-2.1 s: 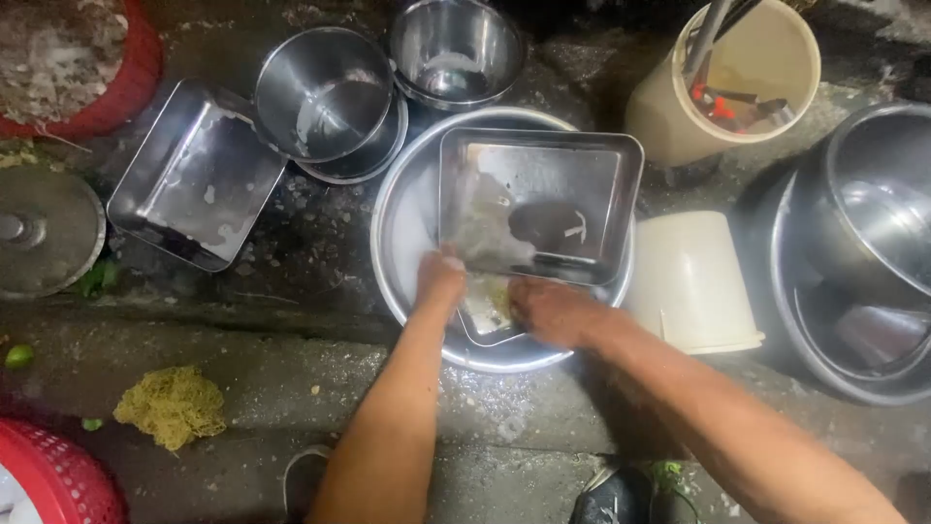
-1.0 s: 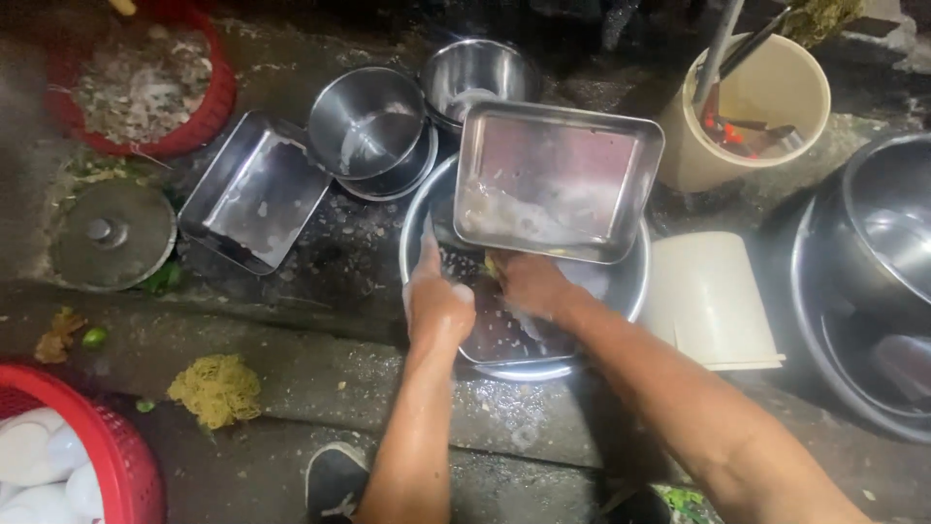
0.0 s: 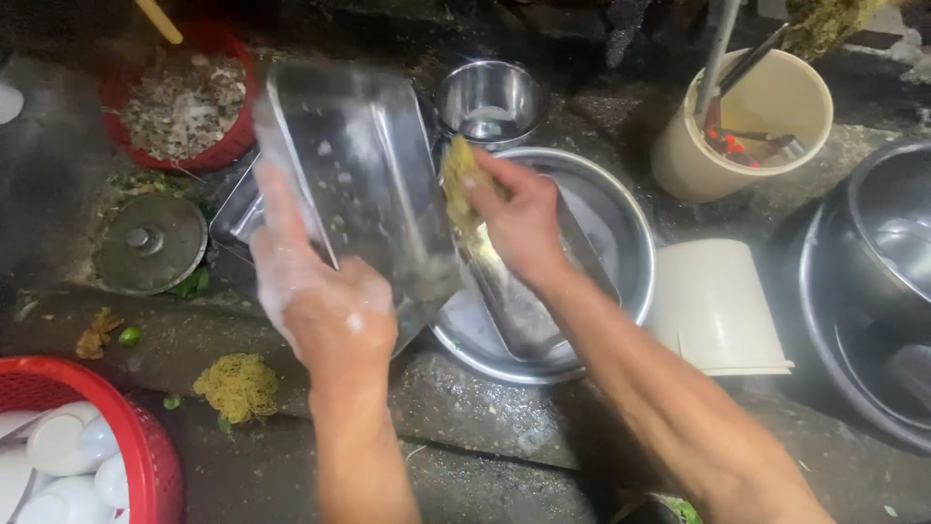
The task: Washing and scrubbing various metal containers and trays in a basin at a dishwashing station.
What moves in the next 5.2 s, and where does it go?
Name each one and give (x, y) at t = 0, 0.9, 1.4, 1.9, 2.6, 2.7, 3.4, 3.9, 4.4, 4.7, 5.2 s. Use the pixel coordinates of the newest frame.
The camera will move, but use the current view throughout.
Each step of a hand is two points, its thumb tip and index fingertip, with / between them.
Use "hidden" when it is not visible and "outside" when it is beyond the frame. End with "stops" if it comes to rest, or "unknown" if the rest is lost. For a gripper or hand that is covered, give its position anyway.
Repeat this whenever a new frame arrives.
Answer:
rectangular steel tray: (361, 196) (518, 239) (539, 233) (596, 241) (572, 267) (584, 273) (593, 280) (567, 259) (531, 235) (532, 199) (540, 143)
yellow mesh scrubber: (461, 182) (517, 127) (539, 198) (497, 200) (533, 212) (526, 210) (564, 180) (595, 167) (562, 195) (583, 194) (509, 240)
left hand: (332, 259)/(260, 164) (480, 263)/(447, 202) (507, 262)/(464, 199) (532, 286)/(505, 219) (525, 290)/(495, 215) (542, 290)/(513, 219) (531, 287)/(534, 211) (525, 253)/(494, 192) (489, 202)/(489, 155) (484, 178)/(479, 124) (465, 188)/(452, 136)
right hand: (469, 179)/(471, 148) (549, 113)/(543, 77) (565, 225)/(556, 216) (508, 213)/(497, 200) (547, 221)/(546, 217) (520, 238)/(521, 230) (562, 179)/(570, 139) (611, 165)/(622, 126) (572, 194)/(577, 161) (590, 190)/(595, 184) (484, 227)/(489, 231)

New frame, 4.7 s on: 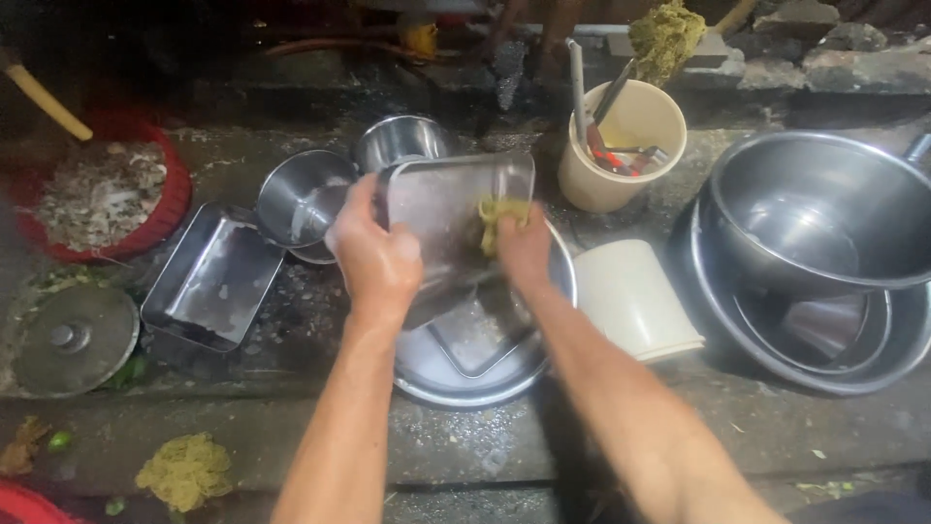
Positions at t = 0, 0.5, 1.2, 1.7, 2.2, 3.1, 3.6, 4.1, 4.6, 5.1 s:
rectangular steel tray: (451, 233) (441, 184) (461, 214) (482, 270) (496, 275) (432, 248) (443, 295) (370, 239) (93, 294) (171, 295)
rectangular steel tray: (483, 323) (483, 323) (483, 323) (483, 323) (483, 323) (483, 323) (483, 323) (483, 323) (431, 289) (431, 277)
yellow mesh scrubber: (502, 221) (440, 273) (522, 227) (544, 183) (576, 180) hidden hidden hidden (433, 337) (448, 328)
left hand: (396, 222)/(383, 176) (383, 233)/(362, 189) (419, 272)/(389, 256) (438, 326)/(421, 298) (448, 273)/(459, 280) (360, 197)/(394, 229) (378, 230)/(395, 233) (207, 186)/(253, 218) (199, 309)/(185, 305) (235, 351)/(232, 342)
right hand: (506, 217)/(511, 212) (414, 265)/(422, 269) (545, 201)/(555, 184) (535, 174)/(526, 154) (560, 160)/(553, 170) (411, 247)/(407, 209) (455, 210)/(451, 201) (460, 277)/(477, 244) (422, 351)/(424, 338) (459, 333)/(435, 318)

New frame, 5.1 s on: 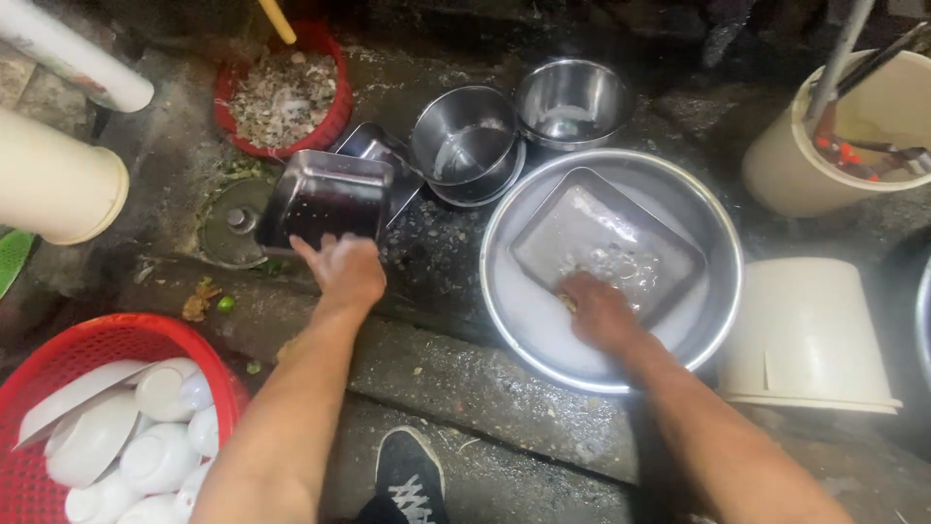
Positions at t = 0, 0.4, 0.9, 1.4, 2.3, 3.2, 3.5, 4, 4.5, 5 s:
rectangular steel tray: (326, 204) (346, 225) stops
rectangular steel tray: (607, 250) (591, 252) (600, 260) (602, 257) (605, 253) (602, 265) (612, 271) (589, 260) (611, 273) (594, 262)
yellow mesh scrubber: (567, 300) (568, 301) (614, 295) (622, 271) (527, 257) (555, 256) (563, 255) (613, 273) (611, 224) (640, 238)
left hand: (368, 268)/(366, 259) (475, 231)/(483, 211) (525, 245)/(499, 196) (527, 267)/(528, 259) (526, 257)/(498, 233) (527, 233)/(529, 265) (540, 250)/(545, 272) (544, 254)/(526, 221) (571, 248)/(596, 178) (557, 254)/(590, 172)
right hand: (579, 308)/(555, 287) (566, 316)/(548, 288) (604, 320)/(603, 281) (633, 293)/(634, 254) (520, 263)/(520, 263) (558, 318)/(561, 316) (569, 261)/(571, 259) (629, 273)/(624, 261) (613, 237)/(618, 207) (627, 237)/(641, 225)

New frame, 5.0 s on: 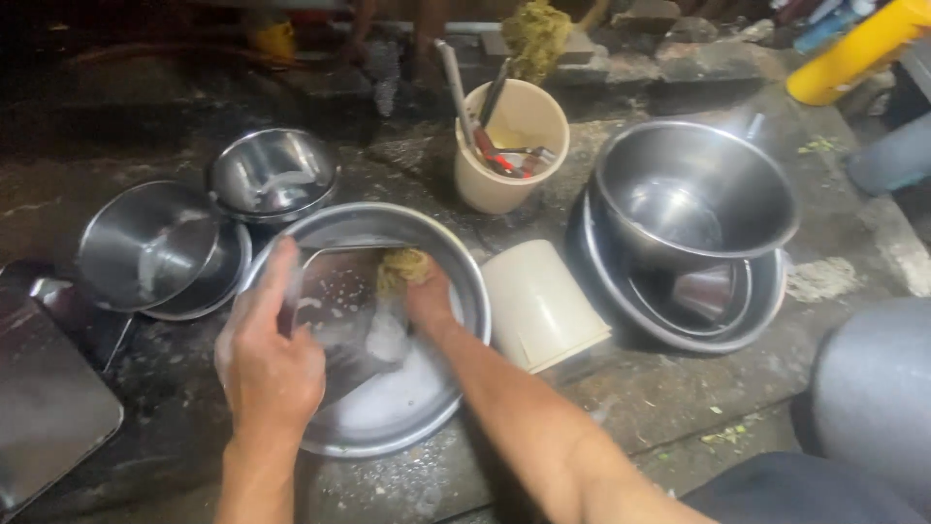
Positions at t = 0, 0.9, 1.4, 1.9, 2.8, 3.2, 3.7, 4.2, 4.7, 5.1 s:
rectangular steel tray: (346, 320) (345, 309) (356, 246) (303, 228) (403, 330) (409, 375) (388, 324) (379, 272) (283, 285) outside
yellow mesh scrubber: (403, 269) (394, 279) (397, 276) (375, 306) (441, 219) (410, 233) (413, 205) (412, 222) (431, 275) (374, 281)
left hand: (292, 335)/(284, 244) (301, 296)/(292, 277) (305, 297)/(288, 247) (271, 305)/(210, 266) (358, 334)/(329, 302) (414, 329)/(407, 301) (442, 255)/(421, 289) (286, 261)/(291, 265) (236, 248)/(234, 247) outside
right hand: (391, 272)/(399, 257) (382, 315)/(403, 286) (394, 286)/(421, 273) (368, 320)/(368, 300) (435, 215)/(426, 182) (396, 236)/(400, 238) (406, 208)/(416, 221) (405, 244)/(403, 243) (411, 265)/(410, 258) (353, 296)/(373, 314)

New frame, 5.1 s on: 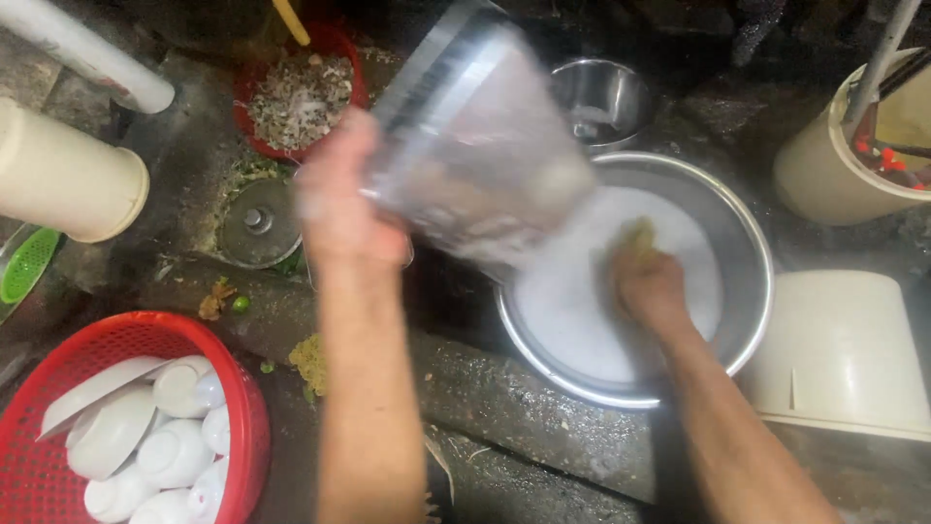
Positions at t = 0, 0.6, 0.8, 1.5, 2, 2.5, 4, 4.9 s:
rectangular steel tray: (480, 146) (397, 187) (382, 194) (353, 209) stops
yellow mesh scrubber: (636, 245) (598, 272) (598, 279) (631, 290) (571, 309) (521, 176) (634, 294) hidden
large round steel pot: outside outside outside outside outside (677, 261) (634, 268) (646, 263)
right hand: (609, 250)/(616, 276) (592, 298)/(600, 297) (592, 311)/(615, 302) outside outside (747, 273)/(759, 286) (619, 307)/(622, 269) (591, 264)/(591, 256)

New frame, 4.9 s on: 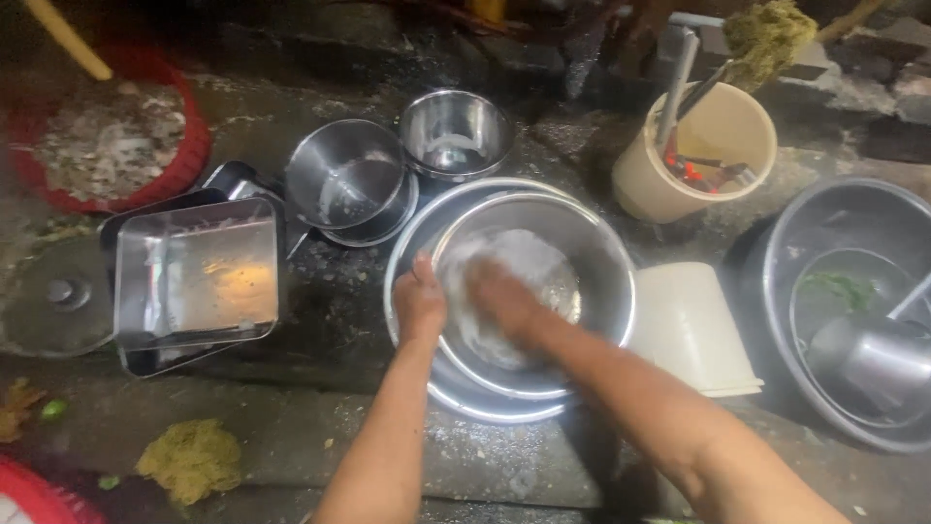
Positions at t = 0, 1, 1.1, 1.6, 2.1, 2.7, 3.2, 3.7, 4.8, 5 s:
yellow mesh scrubber: hidden (490, 217) (535, 205) (476, 217) (547, 215) (441, 294) (449, 262) (438, 274) (447, 335) (457, 339)
large round steel pot: (531, 294) (535, 313) (539, 307) (527, 308) (523, 298) (515, 287) (517, 295) (513, 288) (512, 286) (520, 287)
left hand: (420, 259)/(439, 279) (452, 283)/(452, 272) (451, 284)/(451, 271) (450, 281)/(433, 262) (443, 264)/(429, 268) (410, 250)/(423, 263) (419, 261)/(432, 287) (415, 259)/(430, 291) (420, 256)/(435, 292) (425, 251)/(431, 283)
right hand: (480, 294)/(479, 285) (491, 232)/(485, 208) (528, 225)/(531, 202) (483, 240)/(475, 212) (551, 233)/(555, 190) (434, 292)/(430, 291) (460, 253)/(455, 253) (451, 274)/(444, 275) (447, 307)/(433, 314) (454, 316)/(443, 321)

